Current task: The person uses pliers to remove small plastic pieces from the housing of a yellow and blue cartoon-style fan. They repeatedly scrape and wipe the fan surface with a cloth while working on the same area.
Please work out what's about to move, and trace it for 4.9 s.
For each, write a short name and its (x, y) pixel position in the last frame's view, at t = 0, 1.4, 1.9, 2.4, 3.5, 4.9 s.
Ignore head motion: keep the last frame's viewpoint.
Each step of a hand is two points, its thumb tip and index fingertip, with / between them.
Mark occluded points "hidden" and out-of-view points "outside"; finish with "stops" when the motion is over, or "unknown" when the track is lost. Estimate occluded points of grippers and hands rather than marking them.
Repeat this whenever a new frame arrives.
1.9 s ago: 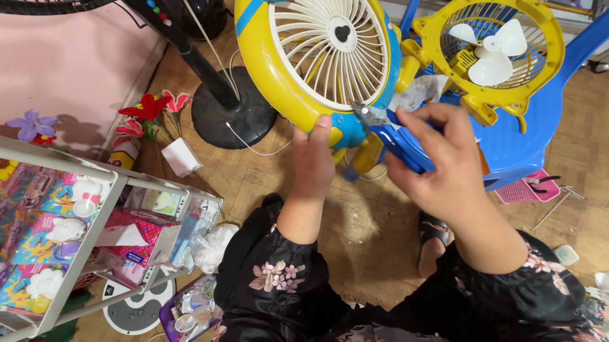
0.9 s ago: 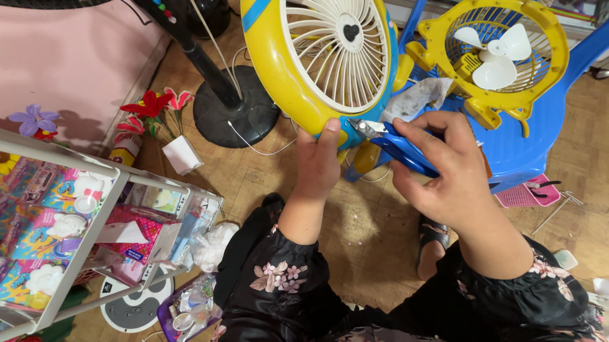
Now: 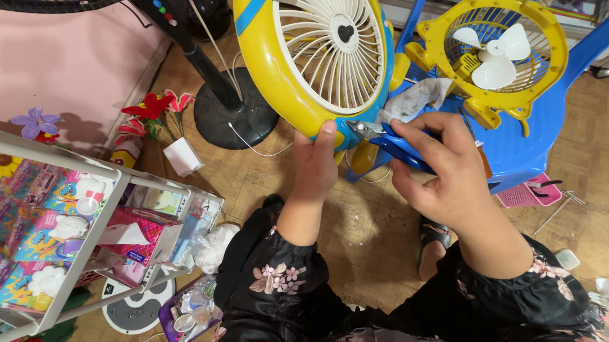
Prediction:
yellow and blue cartoon fan front housing: (322, 53) (303, 47) (310, 47) (331, 60) (341, 65) (332, 65)
blue-handled cutting pliers: (392, 143) (379, 155) (386, 149) (386, 144) (409, 133) (395, 147)
right hand: (396, 166)/(396, 126) (384, 178)/(385, 136) (394, 170)/(396, 130) (396, 165)/(389, 132) (405, 159)/(408, 119) (390, 166)/(392, 129)

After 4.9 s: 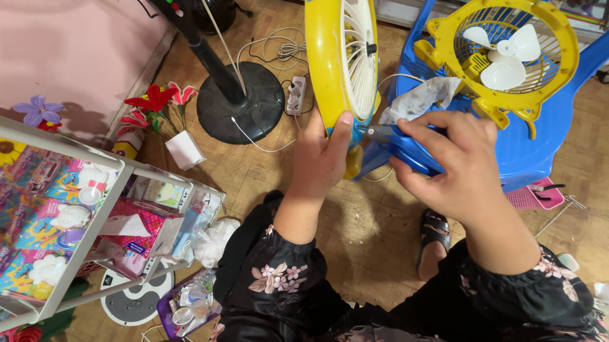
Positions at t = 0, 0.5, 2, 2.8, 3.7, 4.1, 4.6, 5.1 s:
yellow and blue cartoon fan front housing: (343, 59) (356, 60) (308, 47) (294, 44) (263, 51) (236, 27) (267, 14) (312, 21)
blue-handled cutting pliers: (404, 144) (411, 134) hidden hidden (467, 122) stops
stained white wiping cloth: (421, 98) (421, 98) (421, 98) (410, 126) (335, 192) (353, 166) (362, 179) (408, 116)
left hand: (347, 116)/(348, 98) (352, 123)/(352, 109) (341, 111)/(324, 84) (316, 109)/(308, 88) (322, 102)/(311, 84) (312, 80)/(297, 59) (326, 98)/(310, 65) (303, 96)/(314, 64)
right hand: (399, 164)/(403, 126) (402, 154)/(413, 117) (440, 120)/(453, 107) (440, 98)/(442, 75) (362, 113)/(357, 106) (340, 175)/(332, 167) (342, 174)/(340, 166) (404, 90)/(404, 90)

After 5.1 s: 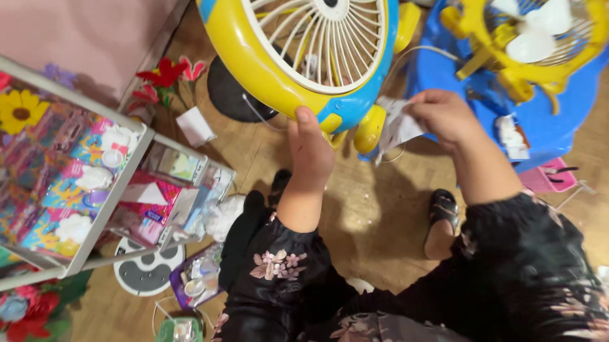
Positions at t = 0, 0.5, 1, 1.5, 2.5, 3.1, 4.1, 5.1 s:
yellow and blue cartoon fan front housing: (306, 43) (345, 68) (379, 58) (348, 61) (338, 63) (337, 61) (345, 69) (339, 78)
blue-handled cutting pliers: (487, 95) (487, 95) (487, 95) (487, 95) (487, 95) (487, 95) (487, 95) (436, 128)
stained white wiping cloth: (396, 125) (379, 137) (395, 149) (378, 120) (368, 136) (369, 135) (377, 140) (433, 90)
left hand: (300, 110)/(310, 81) (343, 148)/(358, 132) (380, 151)/(382, 132) (327, 125)/(352, 110) (321, 134)/(344, 114) (317, 140)/(343, 114) (333, 139)/(331, 118) (309, 120)/(329, 103)
right hand: (396, 102)/(396, 103) (378, 148)/(376, 136) (396, 139)/(395, 133) (373, 147)/(372, 131) (369, 159)/(364, 137) (365, 156)/(366, 134) (376, 166)/(368, 147) (428, 143)/(445, 111)

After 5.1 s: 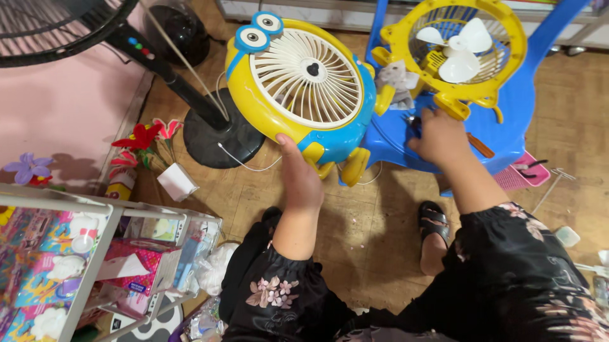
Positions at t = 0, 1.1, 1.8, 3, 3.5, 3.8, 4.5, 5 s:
yellow and blue cartoon fan front housing: (303, 90) (329, 75) (328, 76) (308, 60) (316, 66) (320, 70) (320, 69) (260, 69)
blue-handled cutting pliers: (413, 123) (392, 159) (387, 156) (477, 123) (402, 160) (496, 122) (422, 144) (413, 123)
left hand: (278, 139)/(298, 116) (309, 143)/(340, 118) (310, 144)/(343, 122) (322, 150)/(313, 123) (329, 157)/(319, 128) (320, 159)/(316, 126) (363, 161)/(362, 135) (300, 136)/(263, 102)
right hand: (407, 140)/(419, 105) (387, 181)/(387, 135) (386, 175)/(387, 131) (439, 117)/(447, 118) (399, 161)/(382, 131) (460, 107)/(481, 91) (428, 115)/(415, 116) (395, 137)/(410, 109)

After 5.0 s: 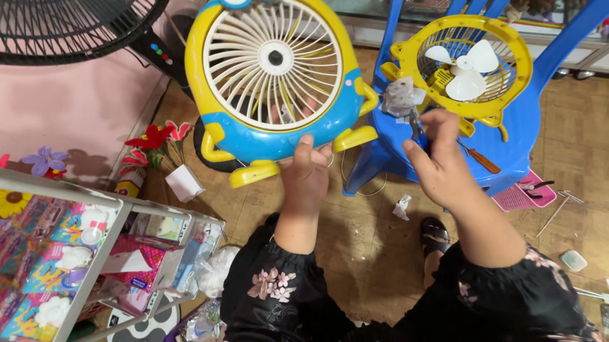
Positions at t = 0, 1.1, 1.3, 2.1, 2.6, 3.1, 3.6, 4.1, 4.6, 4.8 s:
yellow and blue cartoon fan front housing: (276, 74) (306, 80) (302, 80) (299, 85) (296, 85) (303, 87) (302, 87) (290, 85) stops
blue-handled cutting pliers: (419, 131) (383, 150) (385, 149) (378, 153) (371, 157) (375, 153) (377, 153) (421, 125) (422, 136) (444, 148)
left hand: (310, 139)/(276, 105) (347, 147)/(317, 116) (345, 150)/(314, 121) (346, 151)/(316, 126) (344, 151)/(311, 123) (351, 154)/(323, 126) (350, 153)/(320, 124) (341, 148)/(333, 144) (337, 148)/(314, 121) (338, 145)/(318, 122)
right hand: (401, 144)/(417, 119) (376, 166)/(382, 141) (375, 166)/(381, 140) (372, 167)/(379, 142) (370, 170)/(378, 144) (374, 169)/(380, 142) (373, 169)/(379, 144) (410, 139)/(416, 120) (417, 141)/(423, 128) (384, 135)/(381, 117)

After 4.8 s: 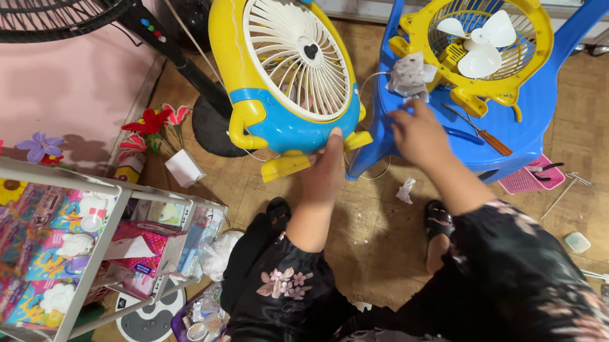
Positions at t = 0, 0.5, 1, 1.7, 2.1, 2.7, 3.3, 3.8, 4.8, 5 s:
yellow and blue cartoon fan front housing: (289, 70) (281, 70) (288, 65) (331, 60) (333, 66) (355, 71) (333, 77) (341, 71) (286, 69) (295, 70)
blue-handled cutting pliers: (461, 135) (461, 135) (461, 135) (461, 135) (461, 135) (461, 135) (461, 135) (461, 135) (461, 135) (460, 113)
stained white wiping cloth: (411, 76) (398, 73) (374, 109) (394, 113) (398, 110) (389, 124) (379, 114) (384, 114) (410, 83) (410, 83)
left hand: (339, 132)/(318, 108) (322, 132)/(296, 106) (331, 129)/(303, 101) (353, 127)/(347, 106) (357, 129)/(339, 96) (373, 154)/(382, 141) (340, 131)/(358, 113) (369, 154)/(372, 141) (276, 138)/(265, 91) (282, 143)/(273, 96)
right hand: (388, 121)/(384, 102) (386, 89)/(383, 73) (364, 147)/(362, 119) (374, 143)/(384, 133) (386, 134)/(389, 129) (376, 136)/(378, 125) (358, 173)/(353, 136) (369, 158)/(363, 134) (436, 150)/(455, 123) (436, 124)/(437, 116)

